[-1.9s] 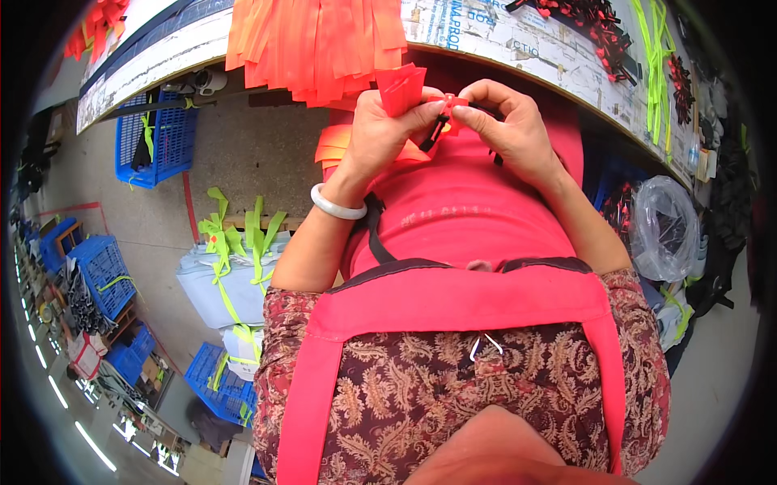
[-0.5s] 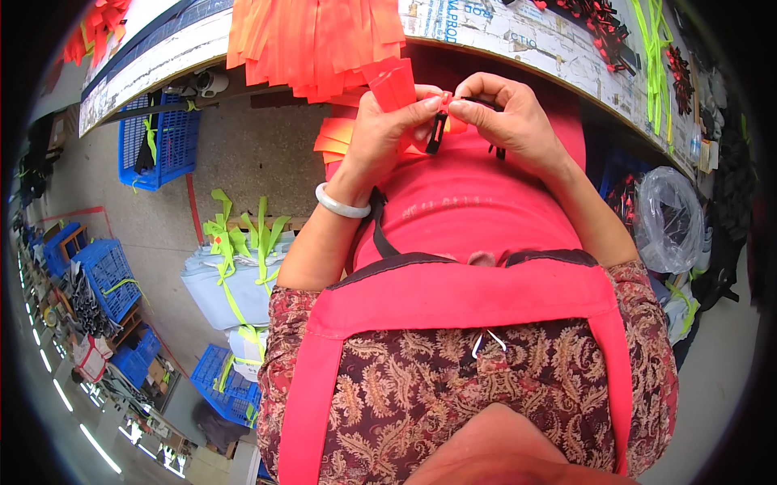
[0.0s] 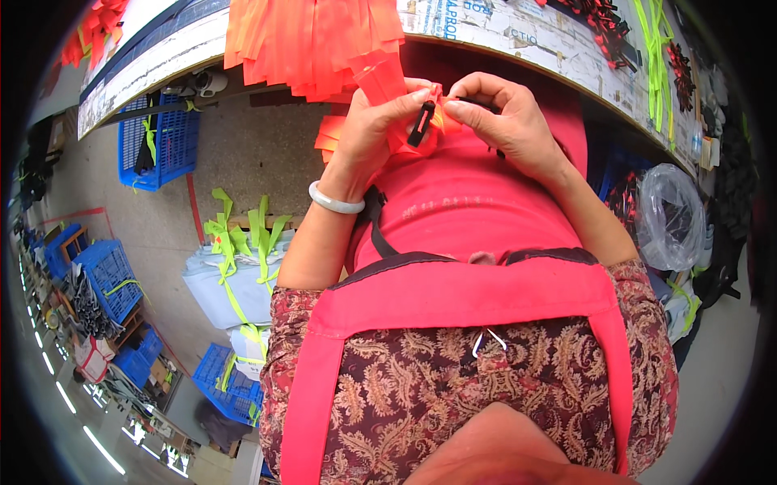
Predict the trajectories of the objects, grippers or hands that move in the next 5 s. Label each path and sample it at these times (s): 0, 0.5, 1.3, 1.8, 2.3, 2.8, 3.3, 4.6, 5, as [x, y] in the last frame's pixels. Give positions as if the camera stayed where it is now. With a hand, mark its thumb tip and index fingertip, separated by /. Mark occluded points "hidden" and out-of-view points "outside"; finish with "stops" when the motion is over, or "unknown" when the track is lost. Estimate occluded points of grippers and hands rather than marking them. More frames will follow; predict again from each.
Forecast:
bunch of orange zipper tapes: [380, 82] [387, 85] [416, 98] [416, 101] [419, 96] [433, 101] [432, 68] stops
orange zipper strip: [435, 124] [448, 122] [432, 140] [431, 140] [432, 133] [437, 125] [449, 123] [479, 84] [473, 83]
zipper slider with black pull: [422, 122] [431, 130] [463, 131] [464, 127] [456, 122] [463, 116] [476, 99] [467, 93] [458, 100]
handful of black zipper pulls: [499, 152] [498, 152] [500, 149] [488, 111] [488, 100] [488, 98] [505, 124] [515, 121] [497, 97]
left hand: [421, 88]/[430, 83] [433, 101]/[439, 94] [449, 115]/[454, 110] [443, 112]/[451, 103] [444, 101]/[449, 98] [451, 105]/[460, 92] [461, 76]/[467, 78] [471, 59]/[475, 57] [467, 76]/[469, 78]
right hand: [454, 106]/[453, 105] [457, 106]/[454, 107] [455, 113]/[453, 102] [455, 120]/[455, 102] [453, 111]/[450, 95] [457, 100]/[457, 85] [476, 68]/[477, 73] [487, 66]/[482, 71] [468, 98]/[471, 90]

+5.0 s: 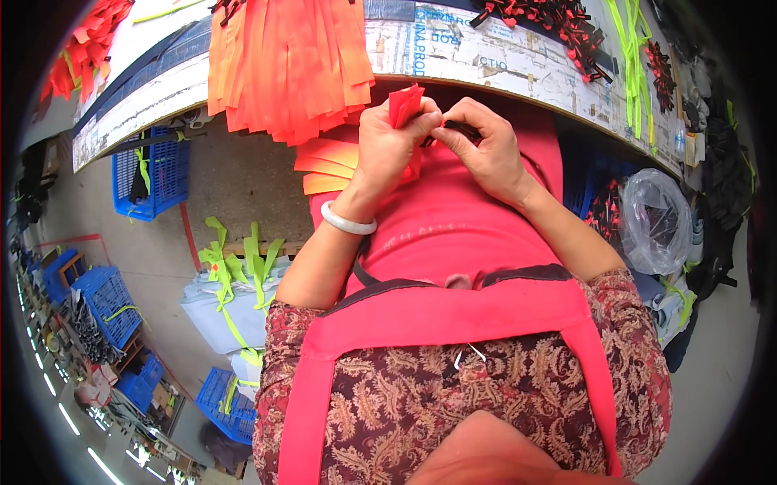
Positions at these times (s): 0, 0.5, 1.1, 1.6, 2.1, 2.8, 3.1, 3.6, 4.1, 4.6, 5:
bunch of orange zipper tapes: [404, 105] [388, 107] [358, 119] [264, 143] [332, 107] [354, 138] [336, 102] [358, 108] [358, 109] [340, 106] [366, 112]
orange zipper strip: [442, 122] [432, 123] [424, 130] hidden hidden hidden hidden hidden hidden hidden hidden
zipper slider with black pull: [430, 138] [428, 139] [413, 153] hidden hidden hidden hidden hidden hidden hidden hidden
zipper slider with black pull: hidden hidden hidden hidden hidden hidden hidden hidden hidden [402, 100] [434, 106]
handful of black zipper pulls: [467, 132] [465, 167] [443, 91] hidden hidden hidden [435, 125] [420, 103] [443, 164] [470, 144] [457, 147]
left hand: [437, 115]/[439, 116] [435, 114]/[432, 110] [399, 117]/[403, 110] [308, 125]/[311, 115] [345, 94]/[369, 85] [333, 101]/[386, 108] [363, 102]/[378, 101] [385, 112]/[386, 111] [398, 107]/[392, 98] [379, 104]/[379, 108] [392, 113]/[401, 115]
right hand: [439, 136]/[442, 127] [443, 115]/[443, 119] [416, 93]/[417, 97] outside [354, 179]/[355, 168] [391, 102]/[377, 91] [398, 78]/[388, 78] [404, 108]/[400, 108] [399, 115]/[402, 124] [428, 96]/[415, 99] [444, 69]/[416, 76]

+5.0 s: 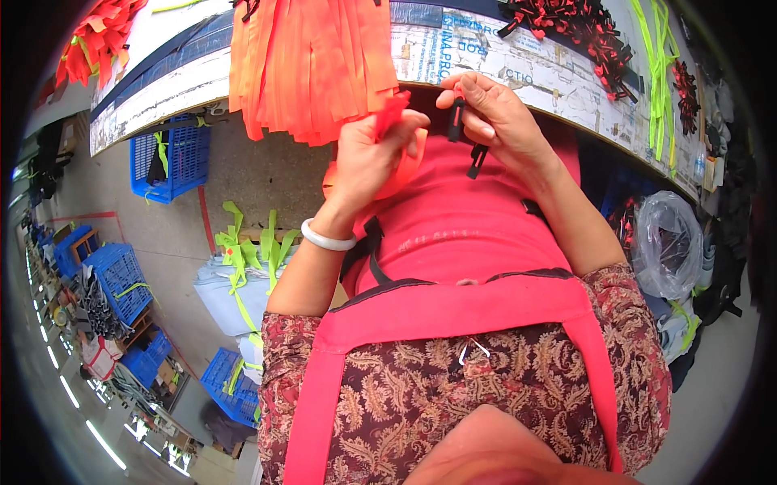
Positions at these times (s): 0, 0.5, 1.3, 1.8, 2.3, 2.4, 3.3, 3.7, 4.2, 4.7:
bunch of orange zipper tapes: [388, 118] [398, 111] [410, 125] [407, 122] [394, 118] [375, 118] [349, 138] [350, 141] [357, 143] [358, 137]
zipper slider with black pull: [456, 116] [433, 115] hidden hidden [426, 137] [437, 131] [414, 172] [412, 183] [415, 188] [421, 177]
handful of black zipper pulls: [477, 160] [486, 165] hidden hidden hidden hidden [466, 204] [471, 206] [477, 208] [473, 201]
left hand: [415, 121]/[423, 123] [423, 117]/[435, 121] [426, 132]/[434, 137] [428, 133]/[435, 137] [420, 129]/[428, 123] [406, 123]/[415, 122] [389, 142]/[400, 139] [391, 152]/[402, 150] stops
right hand: [469, 80]/[441, 84] [444, 118]/[441, 113] [443, 133]/[431, 117] [448, 137]/[432, 121] [437, 168]/[429, 156] [439, 210]/[436, 195] [428, 148]/[424, 147] [419, 167]/[420, 164] [422, 172]/[425, 172] [420, 168]/[423, 166]

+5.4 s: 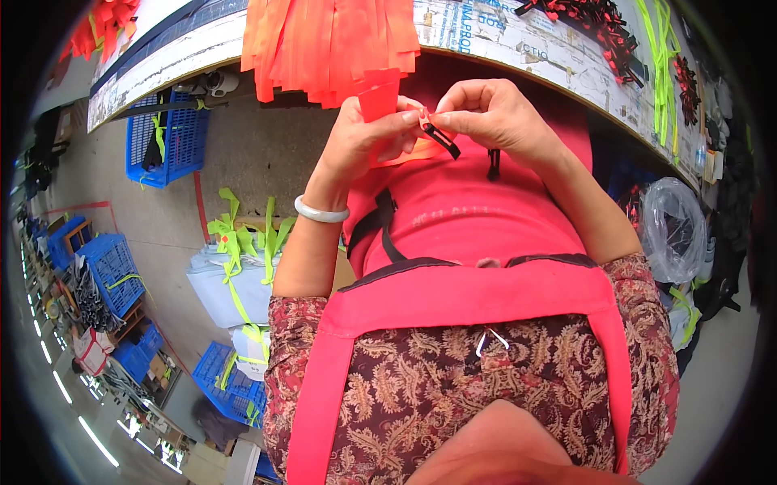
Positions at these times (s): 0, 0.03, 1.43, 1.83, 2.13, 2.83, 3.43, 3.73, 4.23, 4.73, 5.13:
bunch of orange zipper tapes: [379, 96] [379, 95] [401, 111] [407, 121] [411, 117] [405, 111] [393, 109] [406, 132] [401, 120] [375, 96] [376, 100]
zipper slider with black pull: [441, 138] [441, 138] hidden [443, 137] [445, 138] [440, 138] [431, 132] [435, 126] [433, 122] [420, 126] [421, 132]
handful of black zipper pulls: [494, 164] [494, 164] hidden hidden hidden hidden [485, 158] [486, 156] stops
left hand: [413, 109]/[419, 114] [414, 110]/[419, 115] [428, 119]/[430, 107] [431, 124]/[435, 121] [436, 125]/[435, 123] [432, 120]/[433, 107] [423, 115]/[431, 106] [423, 130]/[437, 109] [426, 118]/[432, 104] [411, 99]/[420, 95] [412, 105]/[420, 100]
right hand: [441, 118]/[442, 122] [441, 119]/[442, 124] [435, 124]/[434, 106] [434, 128]/[435, 114] [436, 124]/[439, 112] [435, 125]/[437, 111] [444, 113]/[445, 114] [452, 125]/[449, 113] [446, 112]/[445, 104] [442, 108]/[440, 108] [442, 112]/[442, 113]

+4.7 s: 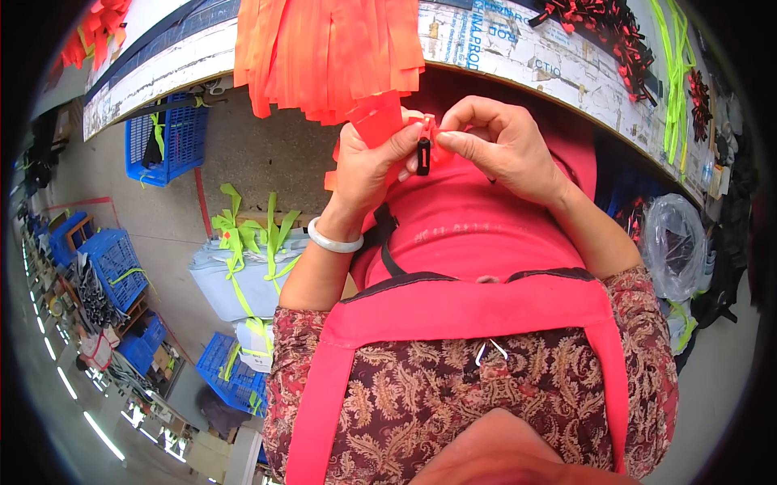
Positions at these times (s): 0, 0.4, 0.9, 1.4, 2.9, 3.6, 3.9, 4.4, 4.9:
bunch of orange zipper tapes: [378, 120] [378, 124] [385, 123] [405, 145] [398, 119] [369, 113] [368, 125] [384, 102] [395, 109]
handful of black zipper pulls: [492, 179] [489, 183] [488, 183] hidden hidden hidden hidden hidden [480, 157]
left hand: [415, 125]/[425, 119] [416, 131]/[424, 124] [421, 129]/[430, 123] [430, 145]/[437, 141] [434, 127]/[431, 122] [412, 124]/[409, 119] [379, 75]/[402, 97] [422, 107]/[422, 105] [427, 107]/[427, 108]
right hand: [448, 136]/[445, 135] [447, 141]/[447, 139] [447, 132]/[444, 133] [439, 151]/[439, 137] [418, 170]/[410, 155] [379, 104]/[371, 91] [437, 90]/[438, 84] [438, 107]/[441, 111] [450, 94]/[449, 110]

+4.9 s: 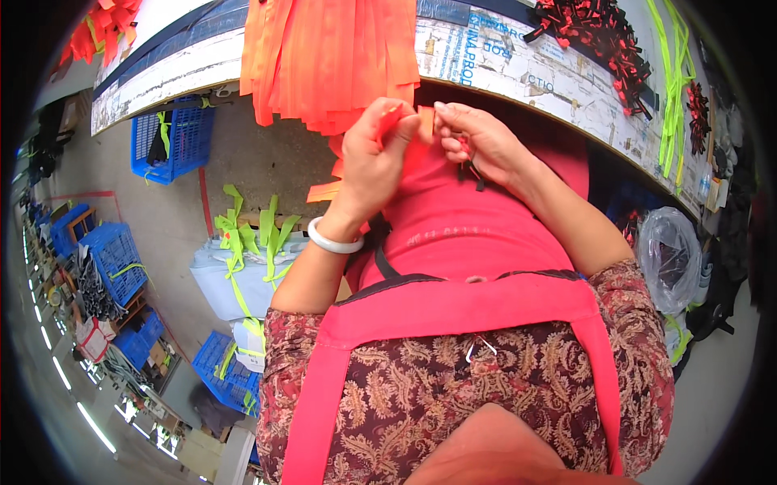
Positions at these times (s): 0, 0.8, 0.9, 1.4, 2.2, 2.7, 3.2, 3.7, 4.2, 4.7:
bunch of orange zipper tapes: [388, 124] [415, 131] [415, 132] [417, 140] [396, 131] [369, 132] [370, 134] [375, 137] [383, 143] [391, 158]
zipper slider with black pull: hidden [448, 124] [444, 125] [444, 128] [457, 144] [417, 171] [414, 179] [417, 182] [437, 166] [451, 158]
handful of black zipper pulls: [471, 170] [484, 158] [481, 162] [478, 165] [497, 170] [487, 176] [473, 146] [471, 148] [479, 182] hidden
left hand: [419, 122]/[419, 122] [437, 133]/[444, 139] [434, 133]/[441, 137] [442, 138]/[444, 144] [429, 135]/[436, 127] [409, 137]/[419, 130] [406, 141]/[416, 140] [408, 147]/[416, 146] [412, 148]/[420, 145] [421, 161]/[423, 152]
right hand: [444, 108]/[443, 124] [460, 120]/[444, 120] [456, 120]/[445, 121] [455, 123]/[448, 128] [449, 120]/[444, 126] [448, 127]/[443, 126] [432, 156]/[436, 158] [431, 161]/[438, 163] [432, 141]/[432, 139] [425, 168]/[420, 149]

